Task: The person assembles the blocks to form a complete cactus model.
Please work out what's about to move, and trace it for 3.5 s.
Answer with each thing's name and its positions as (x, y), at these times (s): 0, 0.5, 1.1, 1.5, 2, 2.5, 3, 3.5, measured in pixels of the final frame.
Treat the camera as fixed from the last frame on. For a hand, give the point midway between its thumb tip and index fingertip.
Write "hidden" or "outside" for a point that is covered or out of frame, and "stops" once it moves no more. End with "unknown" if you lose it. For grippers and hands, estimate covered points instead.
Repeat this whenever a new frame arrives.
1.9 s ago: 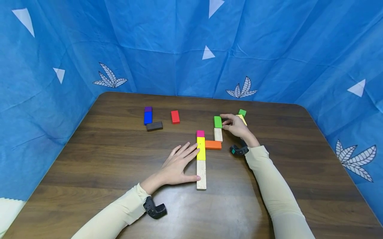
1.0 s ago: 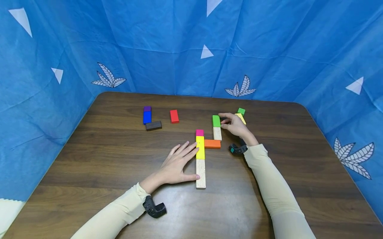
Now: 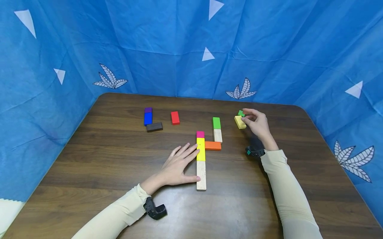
right hand: (243, 114) (250, 115) (249, 116) (248, 116) (234, 120) (219, 132) (217, 136) unknown

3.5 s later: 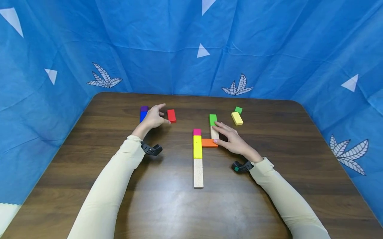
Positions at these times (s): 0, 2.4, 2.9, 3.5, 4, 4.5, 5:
red rectangular block: (172, 116) (195, 123) stops
left hand: (166, 113) (191, 123) (192, 122) (193, 122) (192, 121) (197, 131) (200, 152)

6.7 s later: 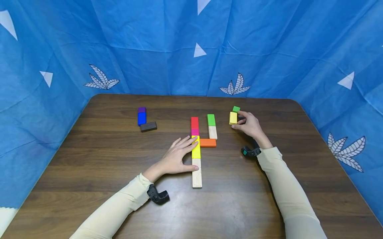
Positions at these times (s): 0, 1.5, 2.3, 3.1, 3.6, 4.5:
pale yellow block: (233, 118) (228, 109) (200, 104) (195, 111) stops
right hand: (237, 118) (232, 108) (202, 103) (198, 110) stops

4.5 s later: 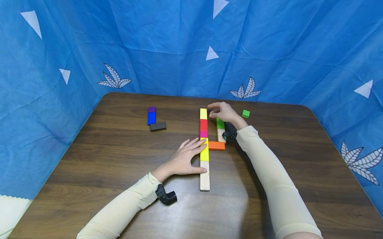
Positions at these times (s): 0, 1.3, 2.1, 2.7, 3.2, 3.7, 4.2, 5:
small green cube: (246, 114) (246, 114) (245, 114) (245, 110) (224, 96) (206, 98) (204, 104) (203, 106)
right hand: (209, 111) (253, 111) (250, 113) (250, 108) (228, 94) (209, 96) (207, 102) (206, 105)

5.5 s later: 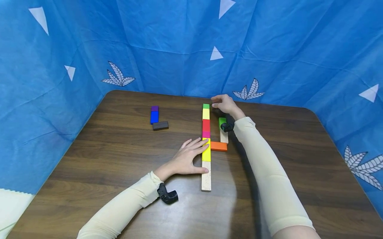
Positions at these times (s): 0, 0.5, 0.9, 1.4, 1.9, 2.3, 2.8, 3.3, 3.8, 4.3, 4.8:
dark brown block: (160, 125) (160, 125) (160, 125) (160, 125) (160, 125) (160, 125) (160, 125) (161, 126) (161, 125) (166, 124) (183, 122)
right hand: (212, 101) (225, 105) (229, 122) (226, 137) (224, 139) (224, 140) unknown

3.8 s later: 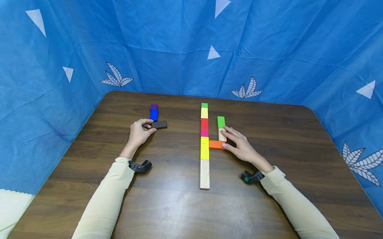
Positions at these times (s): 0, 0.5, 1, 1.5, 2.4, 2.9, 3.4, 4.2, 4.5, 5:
dark brown block: (159, 125) (164, 124) (182, 121) (191, 124) (193, 126) stops
left hand: (153, 126) (158, 125) (177, 120) (186, 124) (188, 125) (175, 113) (152, 110) (154, 115) stops

